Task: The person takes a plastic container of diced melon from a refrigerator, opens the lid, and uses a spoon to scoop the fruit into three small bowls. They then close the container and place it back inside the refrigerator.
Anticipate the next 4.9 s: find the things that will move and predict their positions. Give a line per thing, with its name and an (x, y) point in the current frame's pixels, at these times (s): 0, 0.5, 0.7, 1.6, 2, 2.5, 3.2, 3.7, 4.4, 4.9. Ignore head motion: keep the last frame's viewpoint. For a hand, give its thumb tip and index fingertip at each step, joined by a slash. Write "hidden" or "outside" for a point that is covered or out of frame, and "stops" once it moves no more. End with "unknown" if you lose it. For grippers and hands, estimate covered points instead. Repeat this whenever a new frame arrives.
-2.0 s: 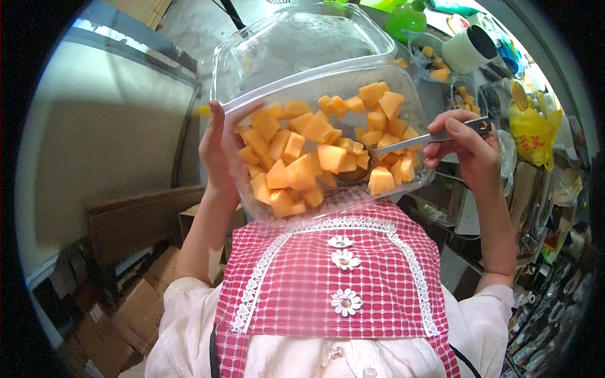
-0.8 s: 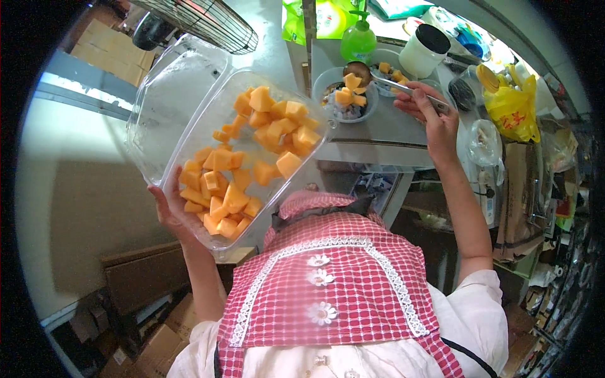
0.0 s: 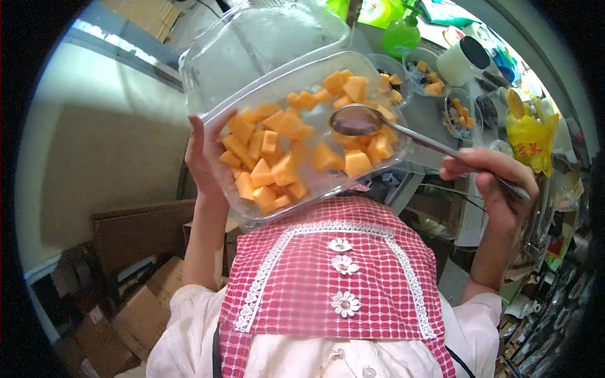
clear plastic container of diced melon: (302, 132) (315, 133) (308, 134) (320, 136) (319, 141) (317, 145) (314, 134) (319, 107) (277, 104) (258, 126)
long metal spoon: (423, 141) (400, 168) (436, 161) (403, 190) (421, 176) (405, 159) (441, 146) (477, 96) (476, 98) (438, 93)
left hand: (189, 118)/(241, 112) (208, 118)/(259, 116) (206, 124)/(257, 119) (211, 119)/(264, 115) (213, 112)/(264, 116) (216, 114)/(265, 119) (208, 115)/(256, 114) (210, 96)/(254, 93) (165, 120)/(207, 106) (148, 154)/(186, 133)
right hand: (478, 173)/(467, 150) (447, 219)/(438, 199) (457, 205)/(457, 185) (433, 236)/(428, 223) (454, 197)/(447, 184) (446, 148)/(429, 150) (491, 143)/(474, 142) (517, 122)/(504, 112) (497, 106)/(486, 101) (463, 101)/(451, 95)

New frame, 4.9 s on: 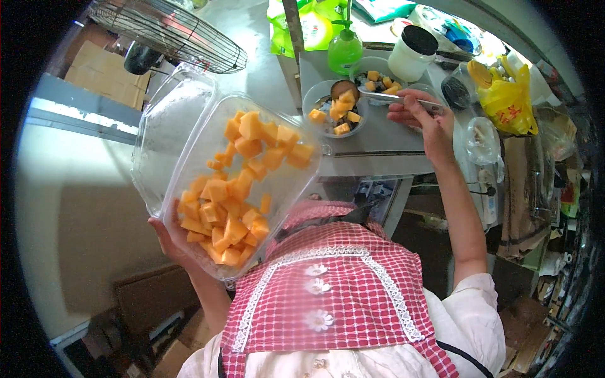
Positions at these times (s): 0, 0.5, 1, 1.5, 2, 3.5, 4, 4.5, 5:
clear plastic container of diced melon: (234, 178) (241, 179) (276, 168) (294, 165) (291, 162) (294, 169) (296, 181) (290, 186) (295, 190)
long metal spoon: (386, 97) (405, 94) (461, 120) (418, 162) (382, 187) (369, 189) (387, 228) (380, 235) (385, 216)
left hand: (149, 221)/(177, 196) (155, 221)/(178, 198) (175, 187)/(209, 174) (193, 166)/(236, 154) (199, 172)/(241, 157) (194, 174)/(239, 160) (197, 166)/(243, 161) (201, 163)/(246, 164) (201, 157)/(246, 157)
right hand: (411, 96)/(400, 94) (441, 96)/(427, 93) (474, 140)/(472, 129) (471, 206)/(460, 177) (394, 223)/(391, 204) (379, 229)/(381, 211) (427, 273)/(419, 259) (420, 267)/(409, 253) (424, 243)/(418, 226)

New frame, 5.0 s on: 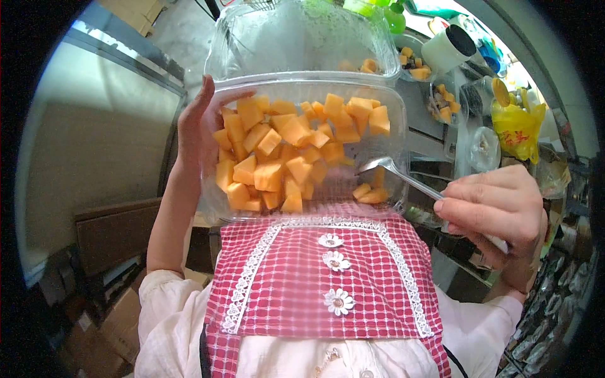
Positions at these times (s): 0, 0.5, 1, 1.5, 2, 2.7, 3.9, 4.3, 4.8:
clear plastic container of diced melon: (304, 142) (297, 142) (300, 144) (295, 113) (299, 119) (305, 144) (298, 113) (295, 116) (300, 119)
long metal spoon: (421, 187) (398, 173) (396, 162) (487, 131) (454, 132) (426, 152) (404, 135) (397, 148) (405, 128)
left hand: (207, 76)/(255, 95) (200, 81)/(245, 103) (210, 85)/(249, 105) (185, 89)/(229, 92) (197, 83)/(239, 92) (213, 100)/(255, 113) (184, 103)/(238, 97) (188, 112)/(243, 106) (186, 109)/(238, 104)
right hand: (456, 225)/(454, 205) (437, 172)/(424, 169) (445, 141)/(430, 149) (506, 154)/(499, 145) (494, 175)/(483, 157) (474, 142)/(459, 144) (415, 165)/(417, 151) (427, 143)/(410, 145) (461, 129)/(444, 124)

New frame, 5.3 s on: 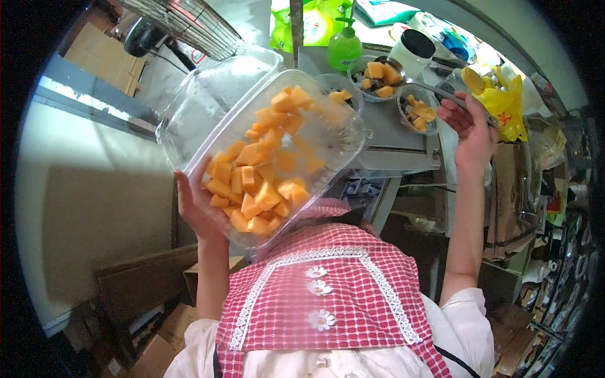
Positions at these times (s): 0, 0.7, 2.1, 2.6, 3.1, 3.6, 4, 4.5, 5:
clear plastic container of diced melon: (268, 153) (225, 153) (237, 156) (276, 164) (280, 168) (291, 181) (298, 183) (289, 178) (259, 157)
long metal spoon: (430, 89) (429, 88) (396, 111) (357, 177) (386, 155) (378, 192) (404, 187) (434, 139) (458, 117)
left hand: (175, 174)/(214, 159) (144, 194)/(175, 170) (147, 197)/(178, 172) (173, 165)/(219, 151) (177, 164)/(225, 153) (193, 149)/(239, 150) (206, 139)/(248, 148) (188, 156)/(227, 155) (153, 170)/(188, 157)
right hand: (471, 99)/(459, 94) (451, 91)/(443, 88) (410, 134)/(408, 121) (422, 202)/(409, 185) (427, 192)/(419, 179) (418, 221)/(412, 208) (435, 178)/(427, 180) (482, 125)/(467, 127) (464, 136)/(466, 124)

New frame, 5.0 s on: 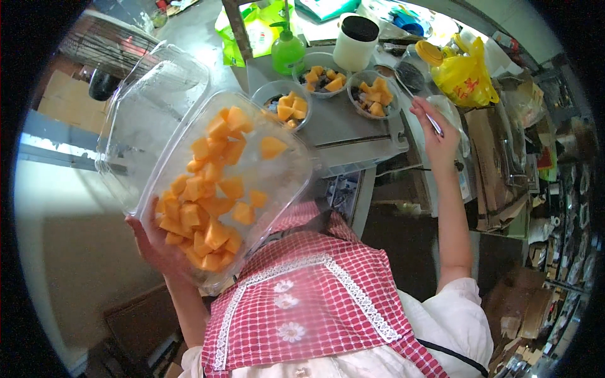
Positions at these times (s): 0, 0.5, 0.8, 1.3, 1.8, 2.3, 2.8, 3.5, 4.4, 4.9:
clear plastic container of diced melon: (219, 184) (246, 176) (244, 176) (241, 179) (241, 183) (242, 189) (253, 188) (248, 176) (241, 168) (241, 174)
long metal spoon: (408, 94) (309, 183) (292, 232) (295, 206) (284, 217) (275, 234) (297, 233) (352, 193) (310, 207) (306, 216)
left hand: (127, 218)/(157, 198) (143, 176)/(189, 161) (147, 175)/(197, 159) (153, 169)/(203, 160) (153, 174)/(202, 163) (148, 172)/(202, 163) (159, 170)/(212, 160) (149, 177)/(198, 161) (143, 185)/(189, 162) (141, 182)/(187, 163)
right hand: (420, 112)/(418, 99) (376, 225)/(358, 205) (348, 252)/(334, 244) (360, 227)/(344, 213) (337, 241)/(319, 231) (332, 258)/(314, 247) (353, 253)/(339, 233) (404, 223)/(389, 215) (352, 243)/(340, 223) (355, 251)/(341, 238)

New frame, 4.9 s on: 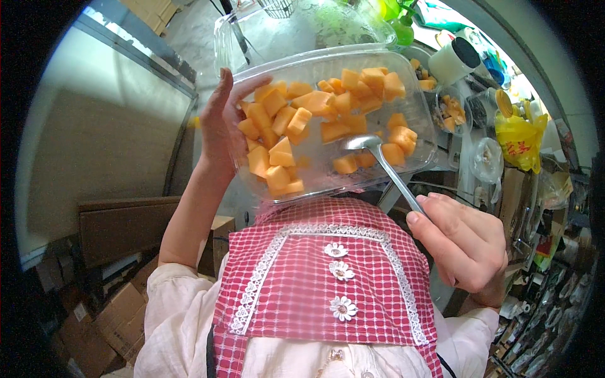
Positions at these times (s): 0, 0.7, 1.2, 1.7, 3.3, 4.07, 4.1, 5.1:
clear plastic container of diced melon: (329, 115) (339, 150) (349, 150) (348, 153) (350, 145) (333, 130) (334, 130) (332, 124)
long metal spoon: (397, 181) (412, 165) (447, 158) (455, 171) (461, 151) (497, 120) (503, 121) (474, 102)
left hand: (224, 69)/(269, 80) (261, 73)/(300, 99) (268, 66)/(307, 96) (262, 72)/(305, 99) (265, 73)/(301, 98) (220, 79)/(265, 91) (220, 79)/(267, 91) (227, 75)/(269, 91)
right hand: (426, 231)/(424, 215) (443, 152)/(431, 149) (483, 118)/(473, 125) (499, 155)/(485, 152) (505, 146)/(492, 142) (510, 150)/(512, 136) (513, 151)/(516, 137) (488, 88)/(482, 94)

